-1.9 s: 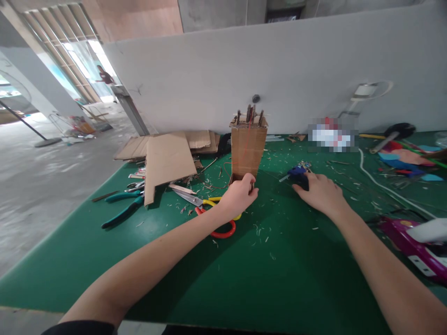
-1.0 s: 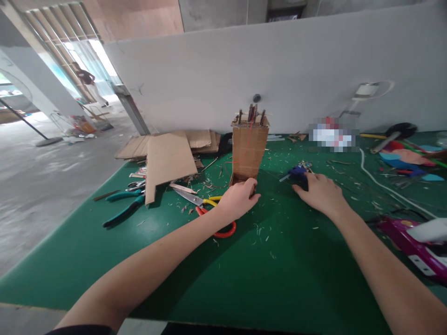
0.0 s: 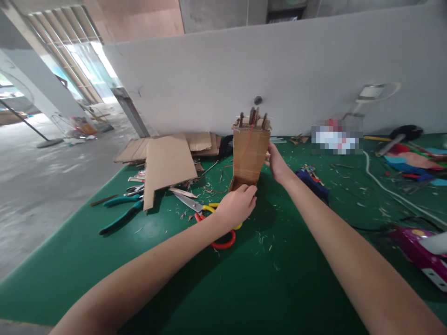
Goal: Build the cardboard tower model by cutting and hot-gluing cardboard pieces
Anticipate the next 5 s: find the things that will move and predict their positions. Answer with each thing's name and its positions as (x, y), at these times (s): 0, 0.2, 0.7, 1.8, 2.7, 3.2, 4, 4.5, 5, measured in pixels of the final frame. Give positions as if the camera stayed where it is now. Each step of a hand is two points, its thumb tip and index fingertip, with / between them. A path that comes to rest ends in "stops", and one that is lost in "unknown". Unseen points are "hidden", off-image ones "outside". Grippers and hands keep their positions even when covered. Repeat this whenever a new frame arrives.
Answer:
cardboard tower model: (249, 153) (250, 152) (254, 153) (254, 152) (249, 153) (247, 155) (236, 151) (239, 151) (242, 151)
blue hot glue gun: (311, 182) (311, 182) (311, 182) (311, 182) (311, 182) (311, 182) (301, 179) (318, 163) (275, 184)
left hand: (254, 198)/(255, 194) (251, 197)/(252, 197) (248, 196)/(249, 197) (250, 195)/(249, 194) (240, 162)/(237, 147) (237, 161)/(239, 159) (234, 147)/(232, 147) (236, 146)/(234, 145) (239, 157)/(237, 155)

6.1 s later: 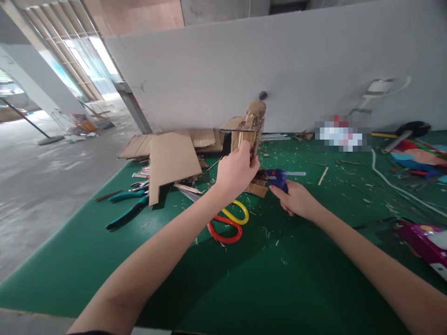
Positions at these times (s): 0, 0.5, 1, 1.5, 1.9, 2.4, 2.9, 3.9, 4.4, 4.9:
blue hot glue gun: (277, 180) (278, 177) (278, 178) (277, 178) (277, 179) (288, 179) (296, 176) (291, 183) (299, 181) (298, 169)
left hand: (254, 158)/(250, 156) (254, 159)/(249, 157) (254, 160)/(249, 158) (255, 160)/(249, 158) (255, 160)/(249, 158) (254, 161)/(249, 158) (254, 161)/(249, 158) (254, 162)/(249, 160) (252, 160)/(249, 158) (244, 153)/(243, 152)
right hand: (270, 187)/(278, 195) (271, 185)/(280, 192) (272, 185)/(280, 193) (272, 185)/(279, 193) (274, 186)/(282, 195) (281, 187)/(293, 198) (289, 183)/(300, 197) (288, 191)/(298, 197) (294, 191)/(300, 195) (303, 175)/(309, 165)

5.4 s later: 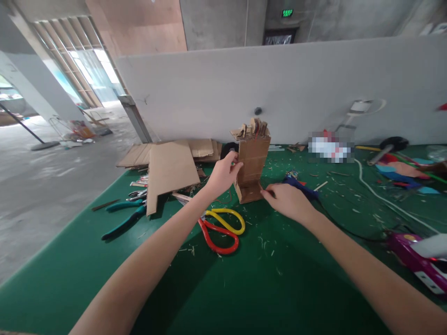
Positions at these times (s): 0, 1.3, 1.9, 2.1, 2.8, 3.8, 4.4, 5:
red and yellow scissors: (212, 222) (212, 222) (212, 222) (212, 222) (212, 222) (212, 222) (210, 222) (244, 225)
left hand: (242, 164)/(240, 163) (243, 161)/(243, 159) (236, 163)/(239, 156) (210, 167)/(212, 166) (166, 168)/(147, 159) (206, 177)/(210, 172) (215, 172)/(220, 165) (221, 171)/(214, 169)
right hand: (265, 191)/(270, 200) (259, 196)/(265, 199) (254, 212)/(244, 200) (249, 218)/(241, 207) (253, 211)/(252, 215) (253, 213)/(251, 217) (232, 237)/(225, 221) (268, 236)/(268, 233)

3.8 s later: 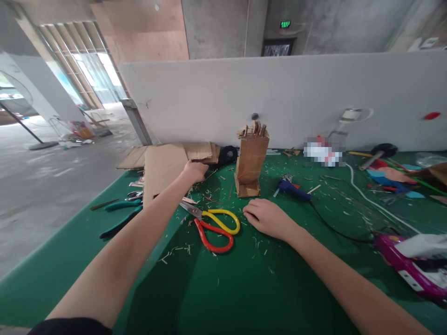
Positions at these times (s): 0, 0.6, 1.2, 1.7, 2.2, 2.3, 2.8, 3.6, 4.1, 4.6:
red and yellow scissors: (207, 221) (205, 220) (238, 223) (252, 192) (247, 195) (246, 193) (245, 194) (250, 196) stops
small cardboard piece: hidden (212, 173) (215, 170) (191, 141) (214, 162) (214, 161) (218, 167) (224, 171) stops
left hand: (203, 178)/(207, 173) (211, 173)/(215, 167) (216, 172)/(209, 171) (190, 147)/(184, 148) (220, 166)/(213, 169) (221, 167)/(216, 169) (226, 172)/(219, 172) (233, 175)/(228, 176) (233, 176)/(231, 176) (231, 174)/(228, 180)
right hand: (246, 212)/(245, 216) (225, 234)/(219, 220) (260, 234)/(260, 231) (253, 219)/(249, 210) (241, 225)/(240, 203) (243, 223)/(239, 199) (242, 217)/(237, 196) (245, 210)/(247, 210) (244, 207)/(252, 213) (245, 210)/(247, 212)

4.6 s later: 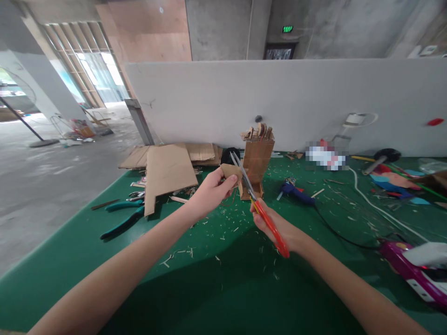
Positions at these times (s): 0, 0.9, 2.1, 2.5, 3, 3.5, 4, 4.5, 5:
left hand: (239, 177)/(235, 183) (239, 181)/(236, 187) (237, 173)/(225, 183) (239, 176)/(231, 185) (238, 174)/(231, 184) (239, 176)/(235, 184) (238, 178)/(235, 184) (239, 177)/(237, 184) (239, 179)/(232, 189)

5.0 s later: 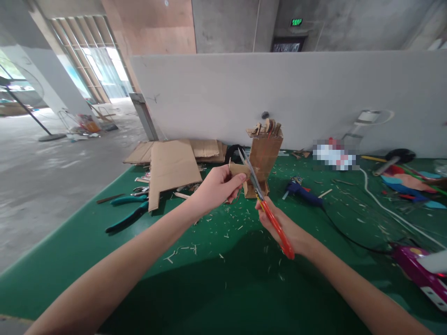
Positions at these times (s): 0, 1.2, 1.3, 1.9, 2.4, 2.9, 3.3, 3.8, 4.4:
left hand: (247, 176)/(240, 186) (244, 174)/(242, 179) (242, 172)/(239, 177) (244, 174)/(239, 182) (244, 174)/(240, 184) (243, 172)/(237, 180) (245, 173)/(239, 184) (242, 173)/(236, 186) (242, 175)/(232, 187)

